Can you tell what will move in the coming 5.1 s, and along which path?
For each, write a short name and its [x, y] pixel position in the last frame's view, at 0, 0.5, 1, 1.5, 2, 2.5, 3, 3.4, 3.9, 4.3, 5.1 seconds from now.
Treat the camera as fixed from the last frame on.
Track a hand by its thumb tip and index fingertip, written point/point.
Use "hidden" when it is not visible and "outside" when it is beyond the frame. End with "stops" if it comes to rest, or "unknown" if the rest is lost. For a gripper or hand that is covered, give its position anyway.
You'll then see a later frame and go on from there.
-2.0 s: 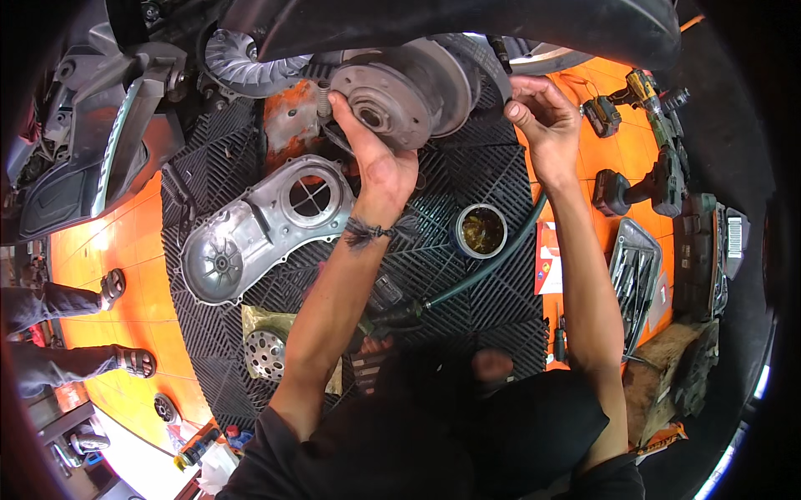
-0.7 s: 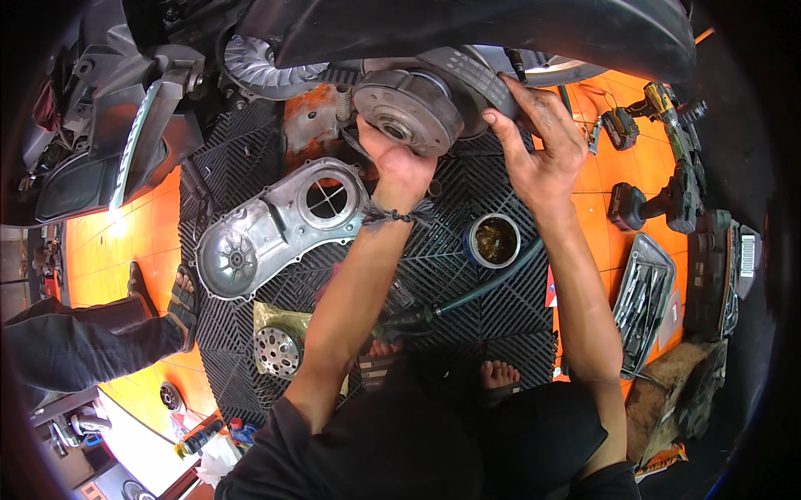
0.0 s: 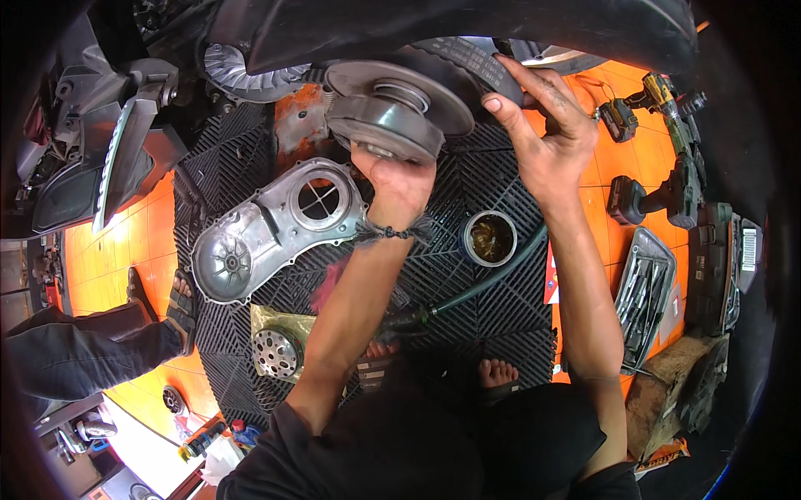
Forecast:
clutch pulley assembly: [394, 110] [413, 104] [433, 98] [425, 103] [458, 96] [449, 57] [474, 149] [460, 160] [467, 155] [459, 154] [486, 147]
black drive belt: [478, 65] [462, 61] [483, 58] [468, 67] [479, 64] [324, 68] [333, 84] [313, 86] [321, 89] [318, 86] [352, 99]
left hand: [355, 114]/[386, 91] [376, 111]/[412, 92] [379, 108]/[406, 88] [355, 101]/[387, 80] [378, 109]/[408, 90] [379, 113]/[399, 92] [401, 106]/[408, 88] [384, 107]/[398, 93] [389, 95]/[397, 83] [382, 105]/[399, 88] [405, 87]/[423, 83]
right hand: [480, 103]/[499, 62] [484, 96]/[494, 65] [509, 87]/[507, 63] [516, 96]/[521, 79] [353, 122]/[348, 102] [356, 104]/[353, 86] [374, 118]/[368, 93] [360, 116]/[362, 93] [368, 111]/[368, 92] [363, 105]/[367, 89] [407, 117]/[409, 94]

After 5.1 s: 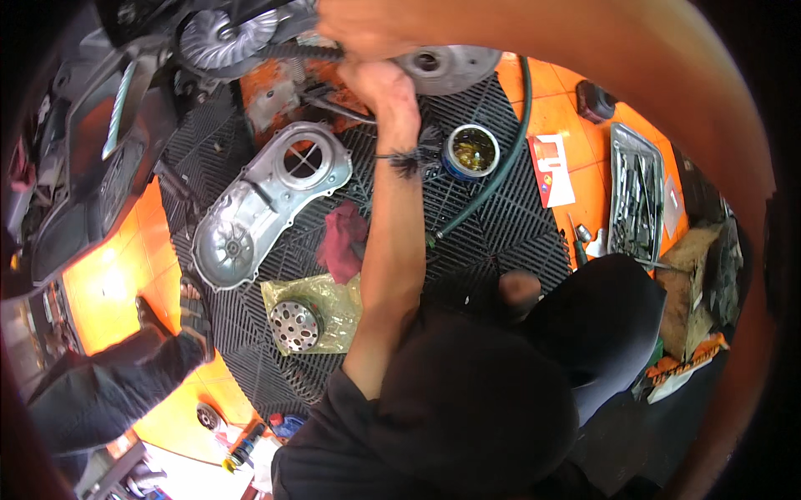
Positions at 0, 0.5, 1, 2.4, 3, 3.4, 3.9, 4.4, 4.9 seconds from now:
clutch pulley assembly: [438, 65] [450, 69] [435, 62] [443, 18] [430, 15] [407, 11] [367, 12] [381, 15] [376, 8]
black drive belt: [310, 52] [303, 57] [311, 60] [318, 30] [313, 26] [295, 28] hidden hidden hidden
left hand: [354, 34]/[369, 28] [351, 42]/[379, 45] [348, 63]/[385, 60] outside outside outside outside outside outside
right hand: [361, 50]/[359, 36] [352, 53]/[346, 38] [457, 55]/outside [466, 29]/outside [464, 1]/outside [463, 3]/outside outside outside outside

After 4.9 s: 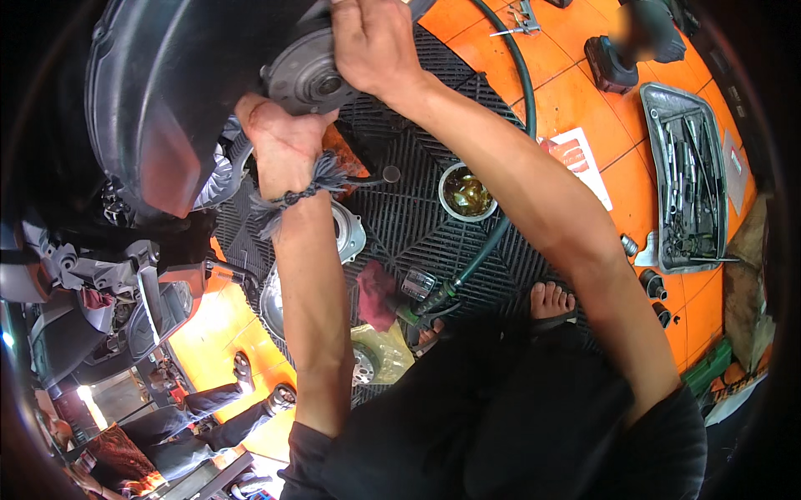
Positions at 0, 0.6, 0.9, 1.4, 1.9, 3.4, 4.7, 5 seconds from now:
clutch pulley assembly: [310, 72] [309, 71] [305, 61] [302, 58] [307, 57] [304, 47] stops
left hand: [259, 72]/[285, 46] [261, 50]/[277, 44] [298, 73]/[284, 60] [280, 66]/[283, 59] [252, 62]/[288, 38] [305, 236]/[298, 218] [332, 357]/[355, 359] [358, 396]/[364, 395]
right hand: outside outside outside outside outside [700, 246]/[697, 252] [695, 137]/[686, 143] [540, 107]/[542, 117]

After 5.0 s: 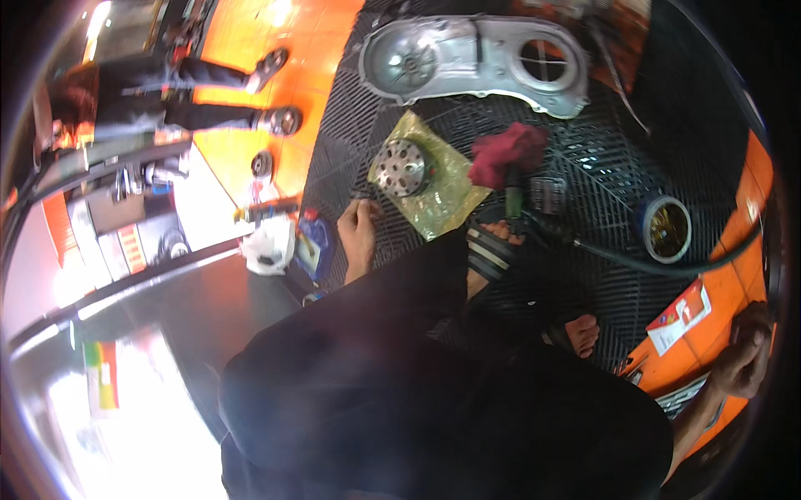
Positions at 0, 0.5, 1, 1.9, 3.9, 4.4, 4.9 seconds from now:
perforated clutch bell: [400, 167] [414, 159] [452, 105] hidden hidden hidden hidden
left hand: [373, 198]/[376, 202] [426, 187]/[404, 137] [385, 72]/[465, 76] unknown
right hand: [756, 330]/[746, 322] [598, 225]/[613, 232] [663, 272]/[660, 279] unknown

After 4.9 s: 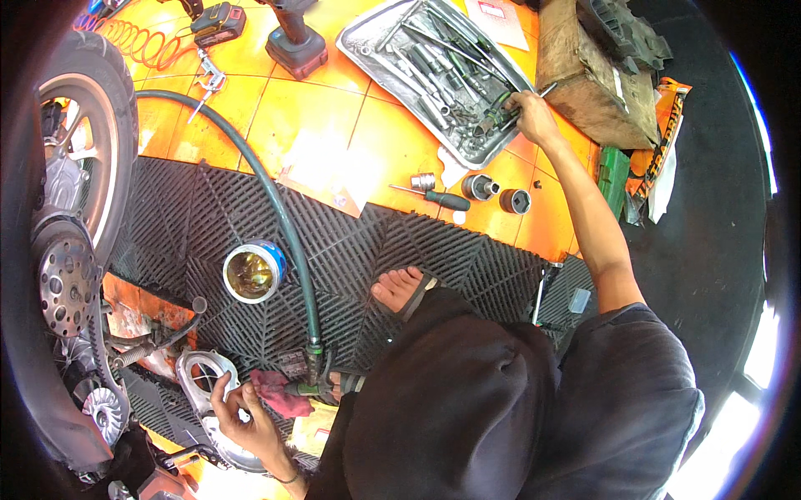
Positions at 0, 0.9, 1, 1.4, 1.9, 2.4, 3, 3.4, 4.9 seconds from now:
small metal nut: hidden hidden hidden [163, 246] [82, 284] [83, 278] [81, 264] stops
left hand: [243, 383]/[226, 373] [288, 376]/[274, 355] [289, 379]/[275, 358] [286, 383]/[271, 361] [291, 395]/[275, 373] [292, 392]/[278, 371] [295, 390]/[281, 368] [296, 391]/[280, 369] [303, 388]/[287, 366]
right hand: [523, 112]/[513, 103] [512, 101]/[520, 99] [503, 88]/[508, 82] [169, 268]/[154, 236] [86, 294]/[76, 278] [90, 279]/[79, 269] [81, 289]/[99, 257] [80, 292]/[89, 254] [76, 286]/[95, 265]

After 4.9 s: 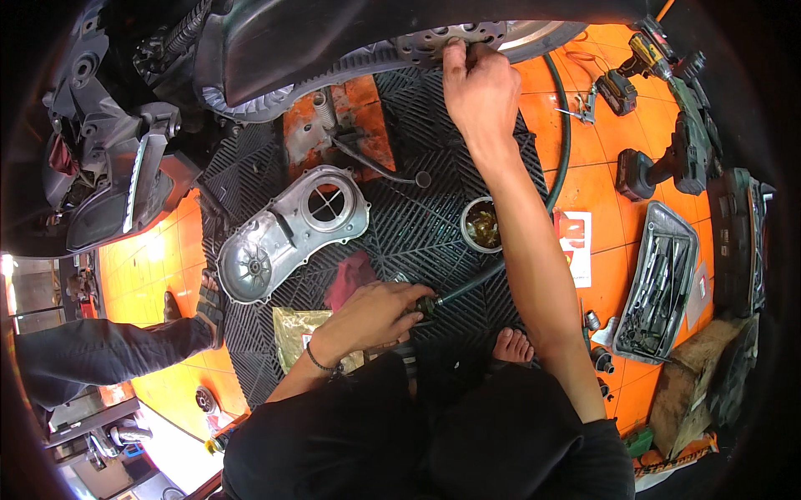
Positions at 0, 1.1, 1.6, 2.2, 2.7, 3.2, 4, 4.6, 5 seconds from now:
left hand: [418, 318]/[429, 293] [417, 315]/[430, 290] [406, 238]/[413, 186] [442, 104]/[386, 38] [439, 94]/[396, 32] [436, 91]/[409, 29] [429, 104]/[389, 38] [410, 109]/[382, 44] [387, 127]/[385, 71]
right hand: [451, 44]/[464, 63] [443, 50]/[462, 68] [452, 46]/[470, 67] [464, 40]/[452, 55] [458, 38]/[452, 68] [466, 41]/[452, 57] [469, 45]/[450, 52] [442, 44]/[441, 62] [468, 50]/[438, 58]

